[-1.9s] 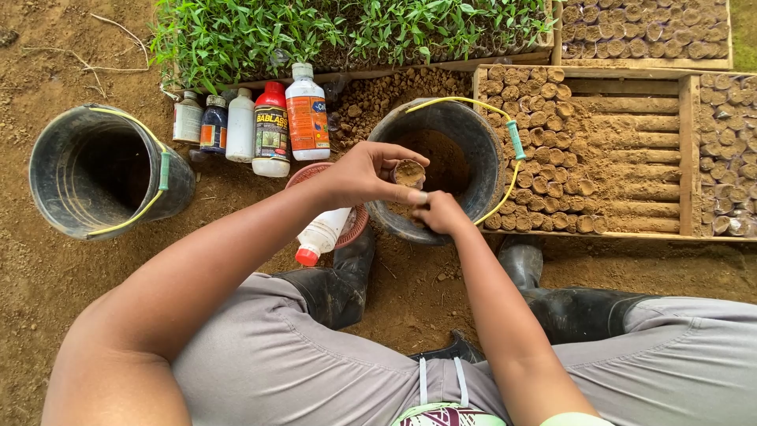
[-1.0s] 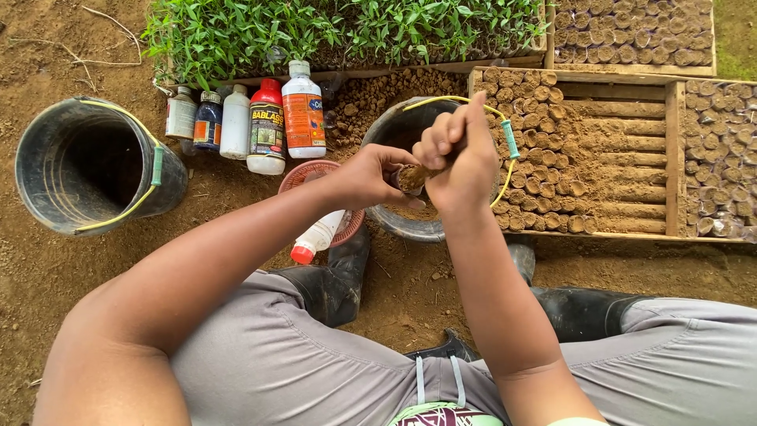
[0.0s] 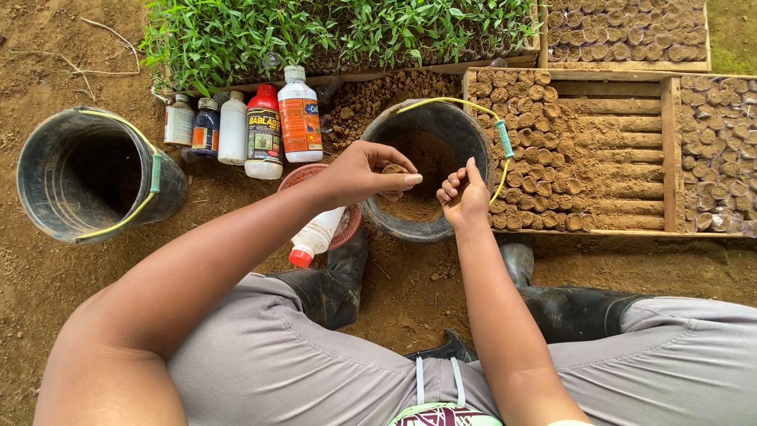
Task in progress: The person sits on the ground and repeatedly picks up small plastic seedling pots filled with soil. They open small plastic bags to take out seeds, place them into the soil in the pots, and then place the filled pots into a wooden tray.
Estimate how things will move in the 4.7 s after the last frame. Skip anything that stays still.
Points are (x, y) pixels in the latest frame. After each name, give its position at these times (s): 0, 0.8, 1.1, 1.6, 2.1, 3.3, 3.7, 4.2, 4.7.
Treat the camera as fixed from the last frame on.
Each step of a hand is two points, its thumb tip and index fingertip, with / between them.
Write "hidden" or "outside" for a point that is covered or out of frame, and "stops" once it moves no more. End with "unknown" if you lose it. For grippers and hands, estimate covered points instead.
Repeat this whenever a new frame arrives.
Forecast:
left hand: (411, 180)/(415, 172) (409, 208)/(419, 172) (410, 207)/(419, 177) (412, 169)/(417, 170) (410, 161)/(420, 162) (409, 164)/(416, 163) (408, 177)/(412, 167) (412, 173)/(417, 162) (410, 171)/(413, 165)
right hand: (477, 157)/(465, 175) (512, 105)/(479, 139) (444, 112)/(417, 156) (480, 139)/(463, 162) (432, 178)/(429, 190) stops

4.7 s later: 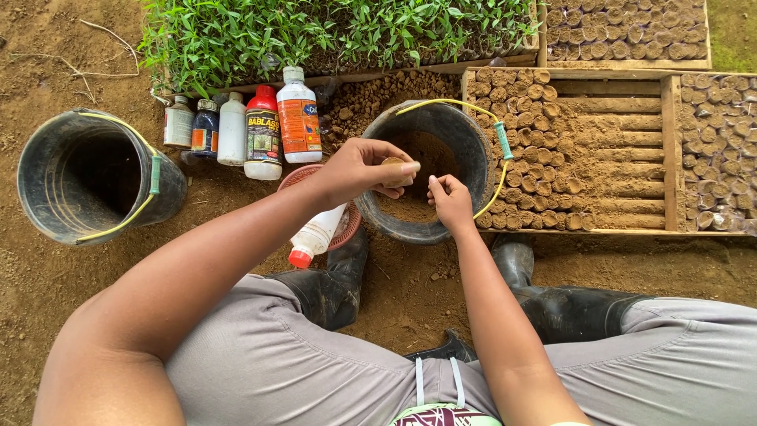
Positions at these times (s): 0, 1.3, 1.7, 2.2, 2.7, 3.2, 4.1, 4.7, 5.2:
small soil-filled plastic seedling bag: (396, 169) (399, 177) (420, 178) (530, 151) (575, 132) (554, 82) (546, 71) stops
left hand: (410, 170)/(413, 164) (369, 116)/(398, 128) (407, 147)/(405, 138) (420, 217)/(410, 190) (432, 215)/(419, 197) (426, 238)/(418, 218) (417, 217)/(408, 199) (344, 189)/(331, 163) (336, 161)/(312, 146)
right hand: (432, 180)/(430, 188) (390, 193)/(385, 153) (413, 194)/(411, 172) (516, 165)/(524, 152) (556, 141)/(570, 133) (542, 95)/(549, 85) (546, 92)/(555, 91) (388, 193)/(390, 182) (335, 191)/(334, 189)

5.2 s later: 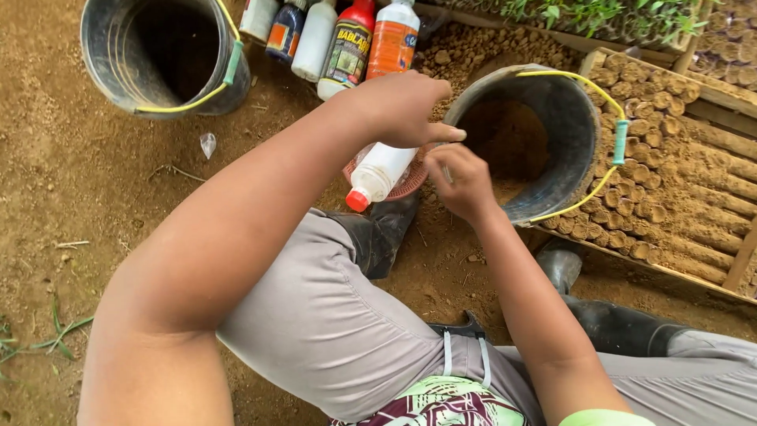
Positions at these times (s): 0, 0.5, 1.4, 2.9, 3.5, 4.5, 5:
small clear plastic seedling bag: hidden hidden (481, 163) (517, 153) (514, 150) (511, 157) (503, 161)
small clear plastic seedling bag: hidden hidden (510, 226) (533, 194) stops
left hand: (455, 134)/(429, 110) (461, 136)/(434, 114) (477, 185)/(499, 140) (489, 190)/(505, 163) (495, 203)/(521, 165) (487, 204)/(506, 171) (484, 205)/(503, 170)
right hand: (430, 164)/(429, 161) (394, 194)/(396, 192) (491, 162)/(504, 149) (529, 149)/(543, 127) (521, 147)/(523, 129) (536, 140)/(528, 131) (512, 143)/(514, 134)

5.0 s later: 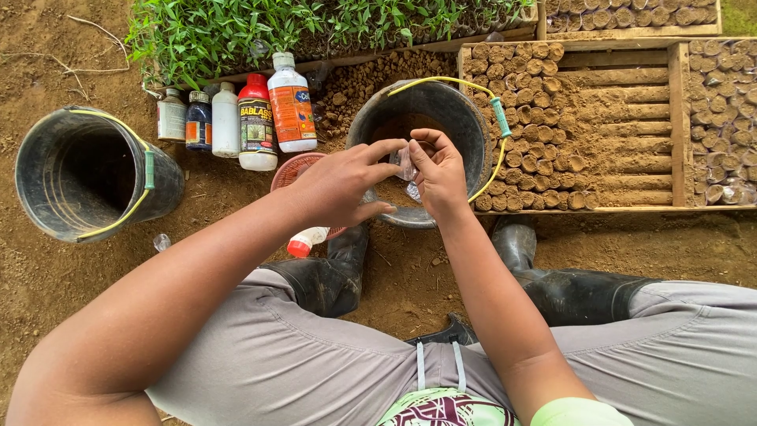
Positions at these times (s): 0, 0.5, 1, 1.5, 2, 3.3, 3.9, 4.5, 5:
small clear plastic seedling bag: (405, 162) (372, 142) (366, 141) (366, 140) (363, 140) (375, 147) (396, 161) (395, 166) (403, 157)
left hand: (391, 208)/(398, 171) (371, 196)/(370, 150) (367, 197)/(364, 150) (365, 195)/(364, 147) (367, 195)/(362, 149) (369, 200)/(373, 159) (385, 208)/(391, 171) (384, 207)/(390, 174) (393, 192)/(395, 168)
right hand: (414, 142)/(415, 134) (403, 183)/(396, 178) (391, 174)/(390, 162) (376, 184)/(382, 188) (402, 183)/(399, 171) (388, 203)/(390, 200) (453, 93)/(422, 119) (439, 99)/(409, 137) (412, 148)/(404, 141)

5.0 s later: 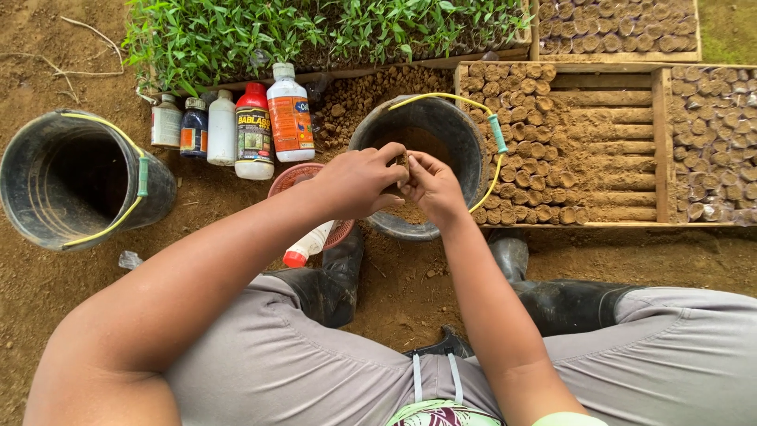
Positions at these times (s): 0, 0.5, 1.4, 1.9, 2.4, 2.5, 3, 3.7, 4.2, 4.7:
small clear plastic seedling bag: (403, 167) (410, 167) (389, 145) (380, 144) (391, 164) (392, 163) (394, 167) stops
left hand: (394, 200)/(397, 178) (403, 188)/(408, 170) (414, 160)/(411, 135) (402, 157)/(401, 132) (397, 186)/(405, 156) stops
right hand: (411, 159)/(403, 152) (419, 158)/(407, 149) (410, 152)/(405, 140) (412, 155)/(415, 133) (396, 174)/(403, 171) (395, 175)/(403, 171) (388, 186)/(390, 162) (391, 179)/(390, 175) (385, 186)/(386, 171) (396, 181)/(404, 177)

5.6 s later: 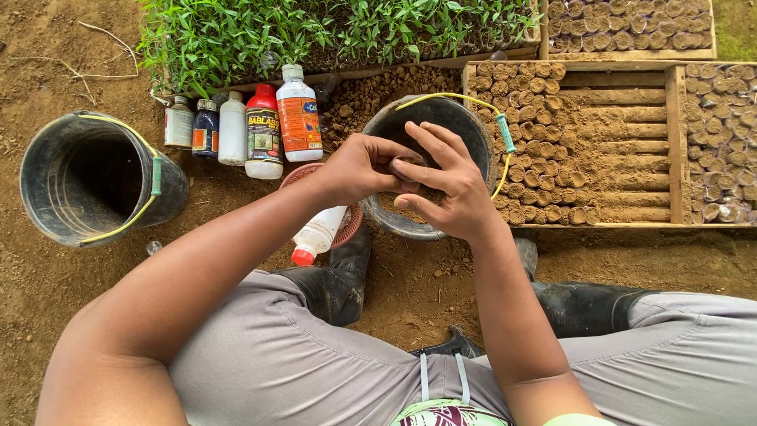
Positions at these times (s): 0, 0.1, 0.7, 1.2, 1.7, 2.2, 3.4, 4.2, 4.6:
small clear plastic seedling bag: (405, 169) (403, 169) (406, 169) (402, 176) (402, 177) (398, 169) (391, 157) (402, 170) (401, 169)
left hand: (409, 187)/(417, 157) (407, 187)/(415, 158) (409, 189)/(416, 157) (407, 202)/(417, 167) (410, 199)/(416, 170) (407, 190)/(414, 160) (406, 177)/(410, 148) (412, 195)/(413, 174) (412, 194)/(416, 173)
right hand: (391, 200)/(394, 165) (389, 201)/(393, 168) (400, 191)/(409, 163) (403, 186)/(411, 182) (399, 196)/(405, 185) (442, 142)/(432, 128) (406, 215)/(405, 209) (451, 81)/(427, 121) (441, 85)/(425, 133)

